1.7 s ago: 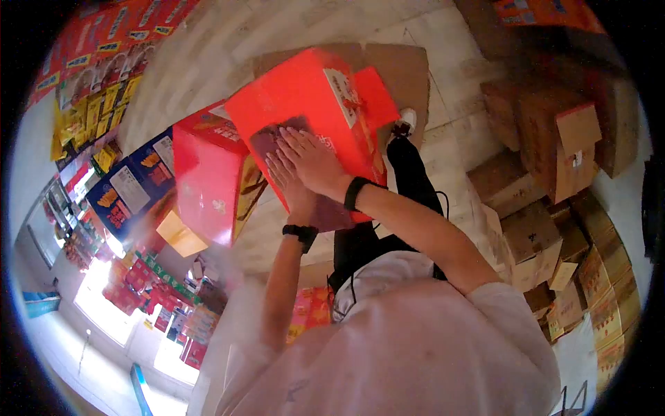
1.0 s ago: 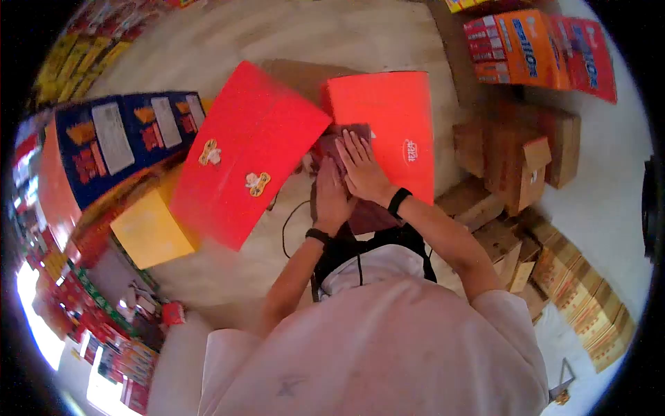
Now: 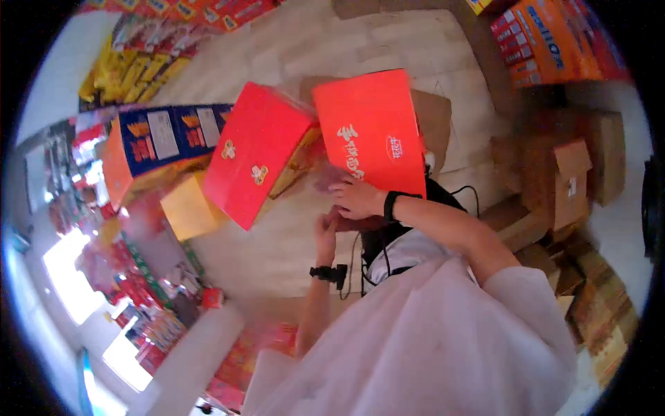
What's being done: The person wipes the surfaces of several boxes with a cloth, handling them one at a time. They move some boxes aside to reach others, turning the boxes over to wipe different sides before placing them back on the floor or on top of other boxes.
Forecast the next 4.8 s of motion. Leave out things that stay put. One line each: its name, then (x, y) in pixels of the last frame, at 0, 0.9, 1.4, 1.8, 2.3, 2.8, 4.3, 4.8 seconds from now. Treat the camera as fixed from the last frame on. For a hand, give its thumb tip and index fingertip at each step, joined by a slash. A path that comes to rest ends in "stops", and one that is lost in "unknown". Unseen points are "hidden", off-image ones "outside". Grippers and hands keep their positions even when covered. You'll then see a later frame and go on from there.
maroon cleaning cloth: (343, 198) (344, 161) (331, 96) (341, 94) (369, 91) (369, 91) (377, 116) (373, 118)
left hand: (336, 216)/(337, 215) (334, 155)/(332, 144) (342, 129)/(334, 111) (338, 90)/(322, 83) (346, 102)/(319, 86) (361, 127)/(356, 102) (343, 103)/(339, 93) (340, 108)/(337, 98)
right hand: (343, 208)/(340, 199) (350, 152)/(351, 138) (300, 85)/(309, 81) (328, 88)/(337, 83) (410, 69)/(415, 65) (415, 97)/(418, 76) (412, 108)/(421, 102) (422, 129)/(425, 115)

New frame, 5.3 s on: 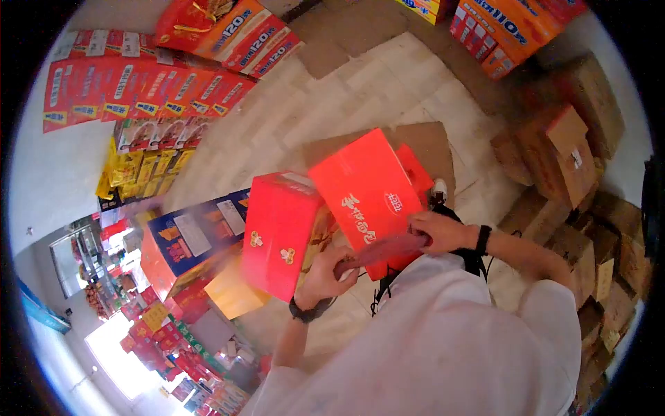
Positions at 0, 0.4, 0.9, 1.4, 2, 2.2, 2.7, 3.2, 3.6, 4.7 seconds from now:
maroon cleaning cloth: (382, 250) (378, 257) (390, 278) (388, 227) (386, 227) (385, 228) (394, 234) (388, 218) (372, 202) (361, 181)
left hand: (355, 266)/(357, 253) (348, 282)/(345, 273) (351, 289)/(349, 280) (340, 233)/(336, 231) (347, 225)/(352, 220) (344, 226)/(349, 220) (345, 237)/(346, 233) (334, 222)/(330, 218) (341, 216)/(338, 215) (337, 178)/(305, 176)
right hand: (419, 245)/(413, 227) (423, 249)/(418, 230) (441, 247)/(441, 238) (415, 182)/(422, 176) (424, 203)/(429, 199) (429, 194)/(429, 197) (417, 194)/(422, 191) (422, 170)/(424, 172) (374, 158)/(379, 161) (393, 135)/(390, 137)

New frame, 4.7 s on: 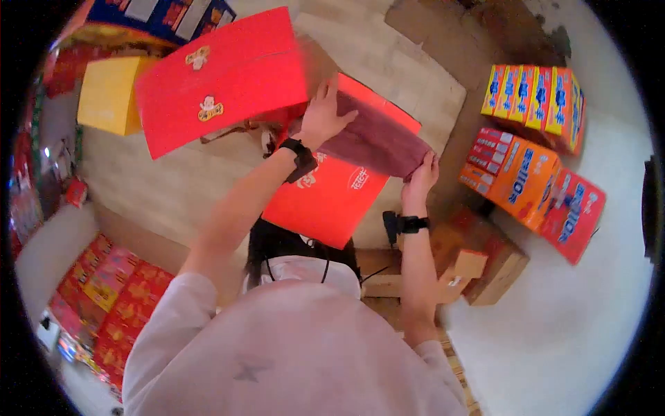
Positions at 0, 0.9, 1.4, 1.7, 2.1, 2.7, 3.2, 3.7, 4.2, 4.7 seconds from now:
maroon cleaning cloth: (369, 137) (392, 140) (369, 162) (353, 175) (310, 230) (280, 278) (322, 291) (407, 298) (458, 270) (516, 207)
left hand: (358, 109)/(336, 70) (378, 111)/(387, 90) (334, 154)/(350, 139) (319, 165)/(335, 153) (315, 242)/(328, 226) (304, 286)/(301, 267) (334, 300)/(335, 296) (408, 303)/(410, 294) (467, 269)/(469, 263) (513, 190)/(513, 185)
right hand: (433, 148)/(426, 143) (426, 159)/(421, 156) (384, 165)/(409, 160) (376, 188)/(401, 179) (336, 244)/(357, 241) (298, 280)/(305, 270) (327, 285)/(342, 274) (399, 306)/(402, 298) (449, 274)/(450, 272) (517, 229)/(517, 224)

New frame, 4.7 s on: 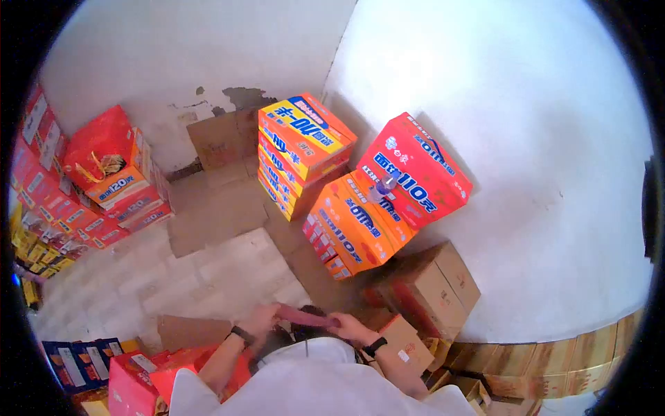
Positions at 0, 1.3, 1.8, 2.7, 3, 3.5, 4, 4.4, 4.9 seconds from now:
maroon cleaning cloth: (304, 317) (308, 136) (298, 133) (277, 143) (235, 161) (298, 116) (293, 138) (295, 138) (320, 122)
left hand: (281, 316)/(281, 310) (303, 129)/(306, 118) (295, 112)/(300, 102) (254, 108)/(253, 108) (227, 115)/(227, 116) (262, 83)/(263, 82) (246, 138)/(250, 130) (287, 121)/(292, 113) (313, 107)/(318, 99)
right hand: (329, 325)/(329, 319) (327, 149)/(334, 147) (307, 143)/(321, 138) (293, 166)/(296, 170) (275, 177)/(279, 181) (320, 138)/(325, 141) (274, 168)/(282, 169) (304, 141)/(318, 140) (327, 124)/(342, 124)

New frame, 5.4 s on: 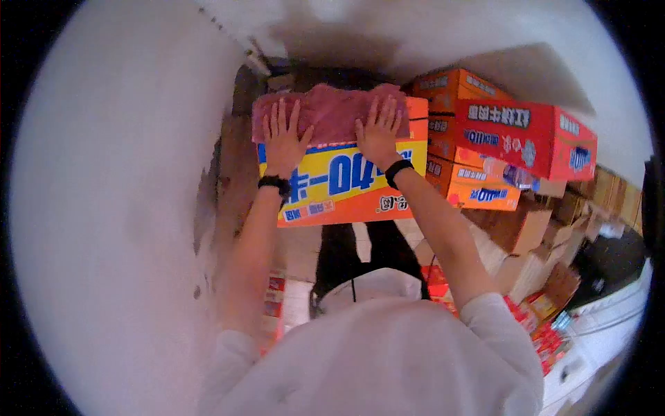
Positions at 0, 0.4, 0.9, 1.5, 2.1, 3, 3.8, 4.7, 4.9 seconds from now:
maroon cleaning cloth: (330, 114) (311, 139) (376, 120) (392, 155) (305, 161) (278, 152) (291, 144) stops
left hand: (313, 124)/(300, 98) (304, 164)/(286, 142) (379, 138)/(379, 116) (409, 179)/(416, 160) (289, 193)/(284, 166) (276, 143)/(274, 131) (351, 164)/(330, 135) (296, 169)/(300, 162) (256, 163)/(256, 157)
right hand: (359, 117)/(378, 94) (345, 149)/(341, 122) (405, 144)/(413, 119) (420, 192)/(423, 181) (333, 173)/(353, 153) (302, 186)/(307, 163) (379, 190)/(379, 165) (313, 184)/(313, 154) (308, 182)/(313, 154)

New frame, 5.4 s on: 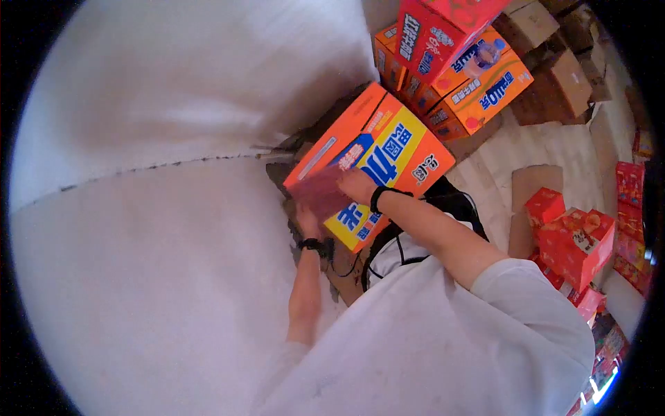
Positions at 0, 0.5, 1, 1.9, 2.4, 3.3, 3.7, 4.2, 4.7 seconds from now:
maroon cleaning cloth: (322, 191) (339, 183) (341, 181) (323, 198) (347, 215) (427, 139) (436, 144) (437, 154) (427, 174)
left hand: (308, 199)/(307, 191) (337, 189)/(316, 188) (342, 193)/(324, 185) (326, 213)/(309, 200) (351, 244)/(339, 240) (435, 164)/(429, 136) (430, 165)/(418, 141) (431, 181)/(425, 156) (395, 207)/(397, 190)
right hand: (346, 185)/(343, 180) (369, 176)/(362, 169) (369, 189)/(354, 179) (345, 212)/(336, 199) (352, 220)/(350, 216) (445, 134)/(442, 121) (437, 156)/(442, 136) (437, 165)/(450, 143) (421, 194)/(447, 168)

